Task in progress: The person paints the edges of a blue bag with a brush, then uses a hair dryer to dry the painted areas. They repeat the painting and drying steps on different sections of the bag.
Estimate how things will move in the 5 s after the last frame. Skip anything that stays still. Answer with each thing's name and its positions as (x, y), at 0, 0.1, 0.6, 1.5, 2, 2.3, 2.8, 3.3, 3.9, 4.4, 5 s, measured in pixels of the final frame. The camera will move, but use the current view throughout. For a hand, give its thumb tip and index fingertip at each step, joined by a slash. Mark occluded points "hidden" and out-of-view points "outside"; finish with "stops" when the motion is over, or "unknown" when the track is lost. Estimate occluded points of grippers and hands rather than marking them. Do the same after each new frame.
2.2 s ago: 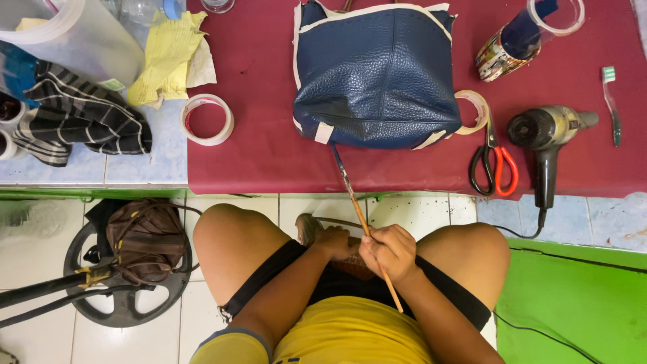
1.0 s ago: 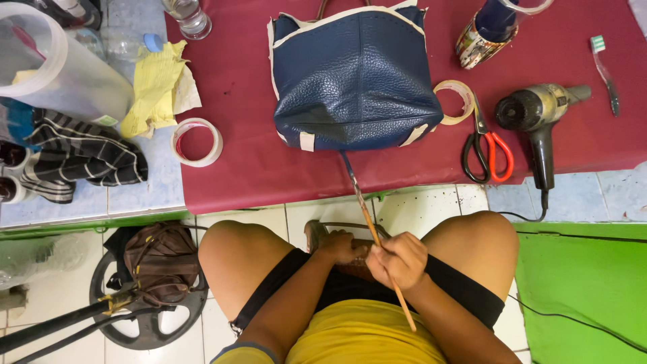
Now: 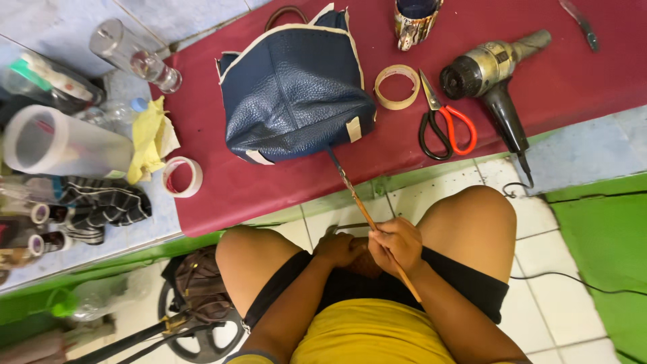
wooden paintbrush: (372, 223) (377, 222) (395, 221) (379, 220) (385, 220) (387, 217) (385, 218) (377, 220) (366, 226) (365, 224) (340, 232)
left hand: (365, 254)/(356, 246) (365, 255)/(356, 244) (372, 276)/(358, 243) (374, 280)/(357, 249) (370, 275)/(357, 242) (368, 275)/(351, 249) (372, 272)/(356, 243) (370, 275)/(356, 243) (368, 275)/(356, 245) (368, 269)/(358, 249) (377, 273)/(359, 252)
right hand: (371, 237)/(374, 243) (377, 236)/(380, 243) (393, 229)/(397, 238) (379, 230)/(382, 239) (384, 231)/(388, 239) (385, 224)/(389, 235) (384, 227)/(389, 238) (373, 234)/(376, 239) (363, 241)/(368, 245) (365, 241)/(366, 245) (345, 249)/(350, 253)

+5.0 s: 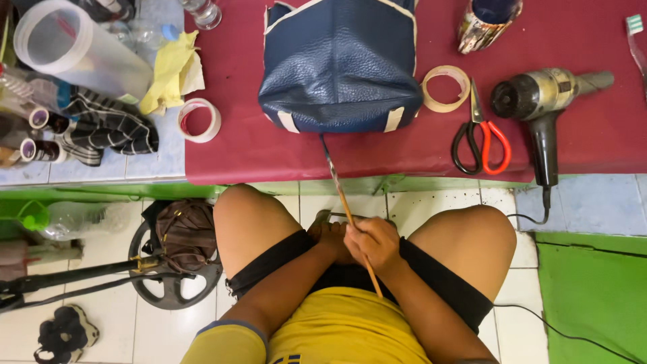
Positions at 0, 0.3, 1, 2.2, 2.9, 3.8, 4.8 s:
wooden paintbrush: (349, 215) (345, 213) (344, 213) (337, 207) (331, 205) (369, 213) (408, 210)
left hand: (367, 264)/(353, 240) (364, 262)/(353, 234) (363, 263)/(355, 231) (359, 258)/(351, 224) (364, 269)/(358, 230) (365, 264)/(357, 234) (366, 265)/(354, 239)
right hand: (350, 233)/(353, 239) (346, 230)/(345, 234) (345, 219)/(347, 230) (343, 218)/(342, 228) (338, 216)/(338, 227) (374, 216)/(375, 234) (409, 220)/(409, 234)

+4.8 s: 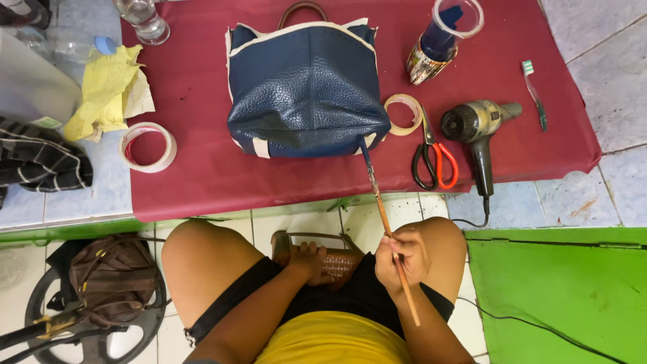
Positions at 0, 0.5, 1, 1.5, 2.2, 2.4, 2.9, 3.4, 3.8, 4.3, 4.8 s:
wooden paintbrush: (388, 231) (378, 235) (358, 236) (346, 233) (316, 236) (330, 250) (527, 163) (516, 3) (499, 13) stops
left hand: (337, 286)/(322, 260) (335, 287)/(324, 254) (337, 287)/(325, 258) (337, 286)/(324, 255) (333, 284)/(324, 253) (332, 284)/(324, 253) (295, 264)/(293, 247) (245, 275)/(240, 262) (231, 252)/(228, 242) (244, 160)/(226, 137) (274, 163)/(251, 123)
right hand: (390, 240)/(391, 254) (378, 242)/(383, 253) (362, 244)/(366, 253) (350, 244)/(356, 253) (325, 242)/(327, 256) (338, 253)/(340, 269) (534, 168)/(539, 183) (502, 6)/(507, 10) (487, 41)/(504, 18) (401, 161)/(411, 140) (380, 157)/(388, 121)

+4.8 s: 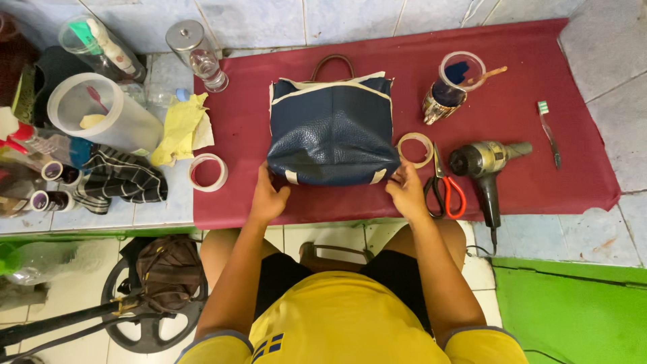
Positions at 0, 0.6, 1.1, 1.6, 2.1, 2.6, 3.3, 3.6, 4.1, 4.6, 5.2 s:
blue leather bag: (332, 132) (337, 102) (338, 96) (343, 99) (340, 101) (339, 101) (347, 102) (346, 101) stops
worn hair dryer: (482, 159) (482, 159) (482, 159) (482, 159) (481, 159) (495, 165) (497, 216) (454, 207) (449, 208) (453, 205) (437, 207)
left hand: (292, 192)/(276, 159) (257, 143)/(260, 134) (269, 131)/(337, 122) (271, 134)/(333, 117) (267, 138)/(333, 116) (264, 139)/(329, 114) (274, 135)/(330, 115) (274, 136)/(330, 114) (271, 143)/(328, 110) (269, 146)/(326, 111) (269, 147)/(325, 114)
right hand: (384, 189)/(392, 157) (416, 143)/(410, 130) (432, 122)/(414, 116) (470, 188)/(481, 177) (475, 208)/(503, 195) (486, 204)/(505, 203) (452, 257)/(452, 251) (415, 243)/(414, 252) (417, 244)/(421, 247) (417, 242)/(417, 247) (401, 240)/(404, 250)

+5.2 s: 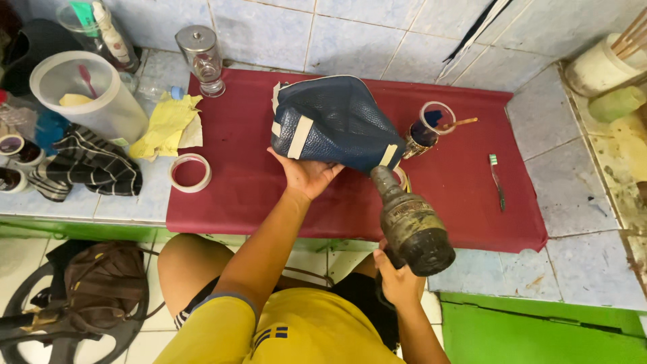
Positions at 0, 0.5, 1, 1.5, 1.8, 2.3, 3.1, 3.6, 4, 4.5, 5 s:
worn hair dryer: (412, 229) (410, 228) (382, 223) (330, 215) (319, 212) (363, 227) (413, 217) (417, 225) (412, 229) (414, 219) (402, 222)
left hand: (266, 154)/(321, 133) (269, 154)/(324, 134) (270, 160)/(324, 139) (274, 152)/(324, 140) (293, 142)/(322, 147) (284, 143)/(313, 133) (282, 143)/(325, 134) (280, 141)/(325, 133) (281, 142)/(324, 134) (281, 144)/(326, 135) (280, 146)/(328, 138)
right hand: (380, 255)/(381, 265) (375, 253)/(378, 265) (358, 250)/(362, 256) (326, 238)/(339, 219) (320, 247)/(330, 222) (346, 250)/(354, 240) (377, 247)/(378, 250) (379, 247)/(378, 256) (376, 248)/(371, 264) (376, 243)/(376, 248) (365, 246)/(369, 249)

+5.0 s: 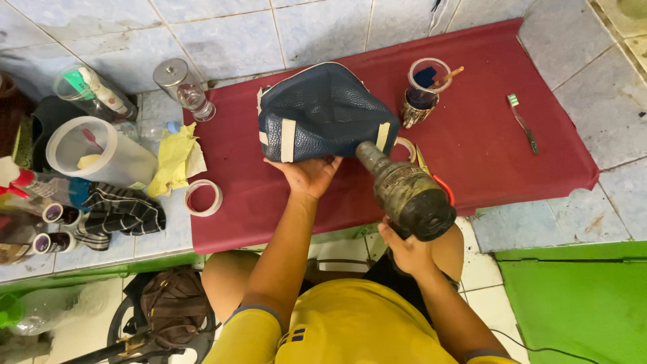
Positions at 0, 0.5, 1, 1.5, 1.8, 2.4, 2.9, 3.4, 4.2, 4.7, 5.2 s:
worn hair dryer: (408, 196) (404, 191) (339, 198) (361, 196) (402, 193) (423, 195) (420, 200) (417, 189) (339, 194) (330, 196) (383, 201)
left hand: (263, 154)/(313, 130) (261, 158)/(313, 131) (258, 164)/(290, 131) (261, 159)/(307, 129) (263, 161)/(314, 133) (260, 156)/(313, 129) (260, 153)/(320, 131) (263, 154)/(318, 137) (264, 164)/(297, 133) (261, 170)/(291, 136) (259, 156)/(312, 133)
right hand: (376, 229)/(381, 231) (377, 233)/(381, 234) (328, 233)/(332, 226) (345, 232)/(351, 227) (375, 232)/(382, 227) (392, 226)/(394, 228) (387, 231)/(391, 230) (386, 225)/(390, 234) (328, 228)/(332, 228) (324, 229)/(332, 222) (361, 235)/(374, 225)

